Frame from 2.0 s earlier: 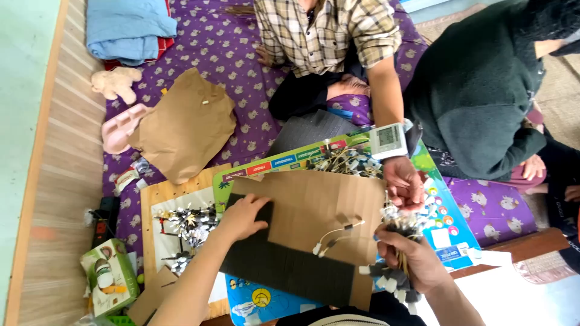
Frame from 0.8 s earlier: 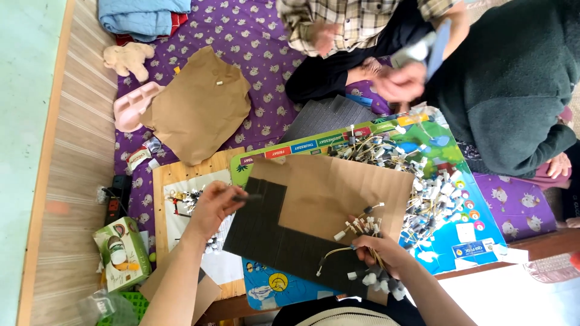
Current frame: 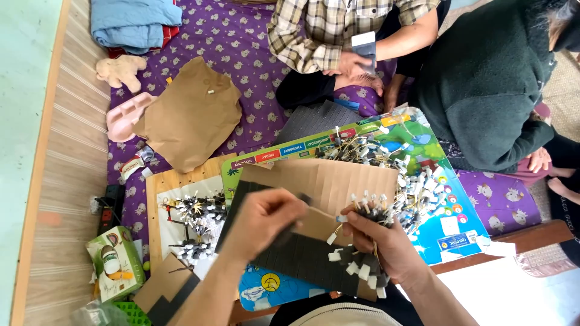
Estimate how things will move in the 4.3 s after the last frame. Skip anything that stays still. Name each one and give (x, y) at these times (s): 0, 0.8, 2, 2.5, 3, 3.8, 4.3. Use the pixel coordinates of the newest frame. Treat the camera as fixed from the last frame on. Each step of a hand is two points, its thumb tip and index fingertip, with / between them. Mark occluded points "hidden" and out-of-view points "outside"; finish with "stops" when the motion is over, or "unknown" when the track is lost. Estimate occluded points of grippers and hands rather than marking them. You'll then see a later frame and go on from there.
bundle of foam-wrapped connector wires: (367, 243) (368, 243) (373, 259) (384, 245) (390, 256) (389, 256) (385, 257)
yellow wire with white connectors: (319, 211) (319, 197) (301, 238) (334, 205) (330, 195) (310, 220) (301, 236)
black foam strip: (288, 226) hidden (325, 232) (349, 221) (352, 215) (345, 229) (344, 236)
left hand: (304, 207)/(308, 214) (339, 216)/(327, 234) (320, 209)/(322, 200) (349, 257)/(353, 245) (355, 246)/(347, 230) (353, 252)/(361, 231) (355, 254)/(356, 226)
right hand: (350, 217)/(344, 214) (341, 235)/(348, 234) (342, 249)/(345, 242) (361, 218)/(367, 229) (372, 232)/(370, 226) (362, 237)/(364, 225) (361, 226)/(357, 240)

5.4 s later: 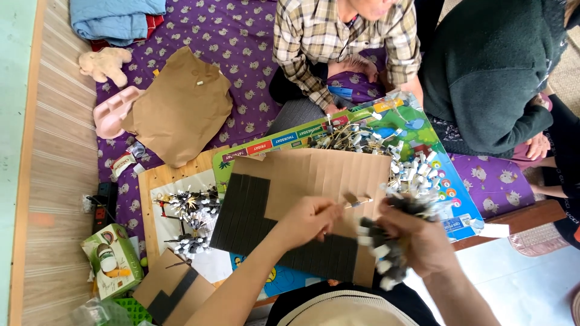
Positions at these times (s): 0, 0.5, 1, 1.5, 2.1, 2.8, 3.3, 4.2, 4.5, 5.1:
bundle of foam-wrapped connector wires: (393, 237) (384, 237) (359, 245) (350, 245) (348, 245) (344, 233) (357, 233) (362, 235) stops
yellow wire with white connectors: (349, 205) (335, 210) (329, 206) (315, 216) (312, 218) (308, 185) (327, 180) (312, 186) (309, 184) (306, 192)
black foam strip: hidden hidden hidden hidden (251, 190) (297, 229) (305, 224) (307, 212) (329, 201) (333, 206)
left hand: (343, 209)/(342, 223) (330, 224)/(323, 225) (331, 220)/(334, 218) (259, 199)/(263, 197) (246, 197)/(249, 198) (300, 215)/(300, 202) (307, 204)/(309, 208) (317, 209)/(317, 210) (333, 204)/(329, 213) (331, 204)/(335, 202)
right hand: (380, 210)/(395, 218) (365, 216)/(367, 225) (338, 224)/(337, 224) (331, 229)/(336, 203) (329, 233)/(336, 202) (324, 213)/(318, 212) (342, 209)/(324, 204) (350, 200)/(347, 209) (344, 203)/(336, 219) (336, 220)/(336, 213)

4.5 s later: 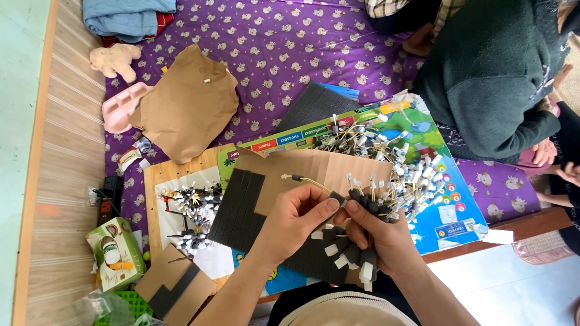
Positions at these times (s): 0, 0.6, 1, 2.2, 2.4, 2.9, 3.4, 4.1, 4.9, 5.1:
bundle of foam-wrapped connector wires: (364, 235) (368, 232) (373, 236) (384, 229) (385, 233) (381, 237) (378, 239) (384, 240) (399, 244) (485, 243)
yellow wire with white connectors: (314, 183) (311, 191) (304, 195) (325, 186) (320, 190) (311, 196) (301, 206) (307, 246) hidden hidden
black foam strip: (334, 200) (338, 205) (340, 210) (348, 205) (349, 203) (341, 205) (341, 213) (345, 223) hidden hidden
left hand: (338, 203)/(334, 212) (336, 203)/(340, 202) (329, 215)/(332, 210) (345, 240)/(347, 237) (333, 216)/(336, 216) (344, 236)/(352, 203) (351, 231)/(353, 202) (356, 241)/(354, 213) (381, 231)/(362, 262) (406, 201)/(396, 209)
right hand: (349, 203)/(340, 218) (341, 220)/(341, 213) (359, 210)/(347, 213) (366, 194)/(362, 218) (366, 201)/(357, 226) (355, 217)/(354, 211) (360, 206)/(357, 239) (362, 209)/(361, 235) (383, 218)/(378, 226) (475, 220)/(490, 224)

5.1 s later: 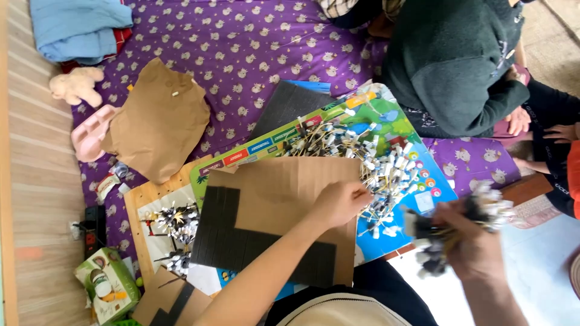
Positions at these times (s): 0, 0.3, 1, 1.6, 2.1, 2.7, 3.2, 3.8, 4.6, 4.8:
bundle of foam-wrapped connector wires: (453, 231) (485, 240) (347, 230) (308, 262) (309, 259) (310, 260) (304, 261) (321, 247) (313, 256) (311, 253)
brown backing sheet with black foam strips: (279, 217) (279, 217) (279, 217) (285, 224) (280, 229) (279, 232) (264, 236) stops
yellow wire with white connectors: hidden hidden (300, 205) (264, 264) (266, 259) (267, 258) (258, 266) (261, 207) (249, 208) (252, 210)
black foam strip: hidden hidden hidden hidden hidden (214, 211) (198, 240) (192, 228) (275, 229) (272, 230)
left hand: (374, 198)/(366, 207) (389, 169)/(388, 170) (324, 204)/(323, 199) (231, 204)/(238, 196) (191, 225)/(180, 231) (218, 226)/(209, 226) (200, 234)/(198, 221) (180, 212)/(195, 216) (269, 237)/(270, 256) (272, 232)/(258, 261)
right hand: (442, 209)/(456, 211) (482, 207)/(468, 206) (322, 201)/(323, 206) (285, 250)/(287, 251) (287, 247)/(290, 247) (287, 247)/(289, 245) (281, 252)/(271, 235) (302, 220)/(299, 209) (291, 235)/(293, 226) (285, 247)/(295, 241)

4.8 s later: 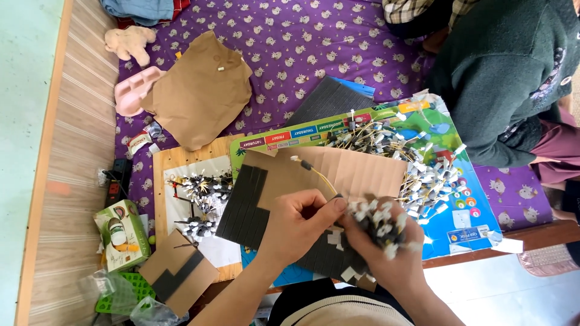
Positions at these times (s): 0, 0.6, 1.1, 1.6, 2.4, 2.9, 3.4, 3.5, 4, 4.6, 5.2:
bundle of foam-wrapped connector wires: (373, 231) (374, 244) (374, 245) (388, 231) (382, 236) (383, 233) (376, 239) (371, 239) (406, 243) (442, 229) (344, 249)
yellow wire with white connectors: (322, 177) (298, 204) (307, 232) (307, 217) (305, 191) (299, 203) (298, 234) (294, 223) hidden hidden hidden
yellow wire with white connectors: (386, 200) (386, 200) (386, 200) (386, 200) (386, 200) (386, 200) (386, 200) (386, 200) (386, 200) (375, 182) (304, 252)
black foam strip: (339, 200) (338, 213) (329, 207) (349, 209) (343, 199) (343, 204) (344, 218) (339, 218) hidden hidden hidden
left hand: (341, 201)/(321, 227) (336, 218)/(338, 200) (329, 185)/(327, 153) (352, 241)/(343, 229) (339, 229)/(344, 184) (342, 225)/(343, 185) (350, 230)/(349, 211) (350, 223)/(344, 221) (358, 212)/(357, 224) (357, 196)/(357, 198) (261, 191)/(266, 175)
right hand: (346, 220)/(358, 217) (357, 230)/(354, 218) (351, 238)/(353, 221) (364, 205)/(371, 196) (355, 224)/(363, 210) (359, 214)/(358, 207) (360, 210)/(360, 234) (353, 211)/(356, 231) (397, 214)/(398, 190) (427, 200)/(426, 186) (323, 242)/(324, 229)

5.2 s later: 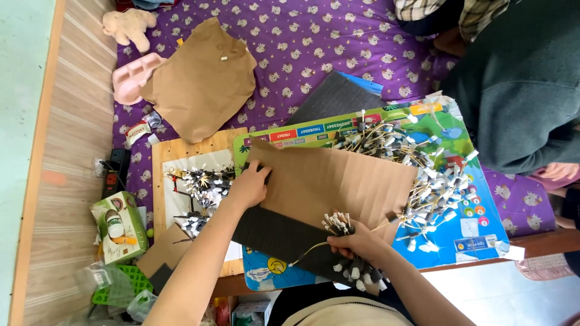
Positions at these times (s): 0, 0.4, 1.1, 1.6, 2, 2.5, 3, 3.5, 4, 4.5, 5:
bundle of foam-wrapped connector wires: (349, 249) (350, 251) (351, 249) (365, 243) (372, 244) (377, 240) (377, 239) (378, 240) (371, 243) (378, 253) (390, 259)
yellow wire with white connectors: (308, 250) (310, 249) (303, 256) (331, 216) (312, 198) (328, 180) (328, 180) (330, 179) (323, 183) (311, 201) (299, 244)
black foam strip: hidden (247, 174) (310, 203) (314, 224) (320, 205) (344, 204) (345, 203) (346, 203) (344, 213) (341, 223) (331, 222)
left hand: (264, 186)/(270, 170) (236, 180)/(225, 185) (310, 207)/(313, 166) (319, 221)/(317, 224) (325, 208)/(319, 211) (347, 209)/(335, 227) (346, 208)/(333, 226) (347, 207)/(333, 226) (345, 204)/(335, 224) (345, 224)/(337, 219) (315, 179)/(341, 202)
right hand: (328, 241)/(329, 228) (327, 243)/(330, 222) (329, 246)/(315, 202) (338, 227)/(343, 223) (349, 221)/(349, 218) (359, 212)/(359, 209) (359, 211)/(358, 207) (360, 211)/(359, 207) (347, 239)/(349, 224) (360, 229)/(355, 224) (363, 255)/(362, 243)

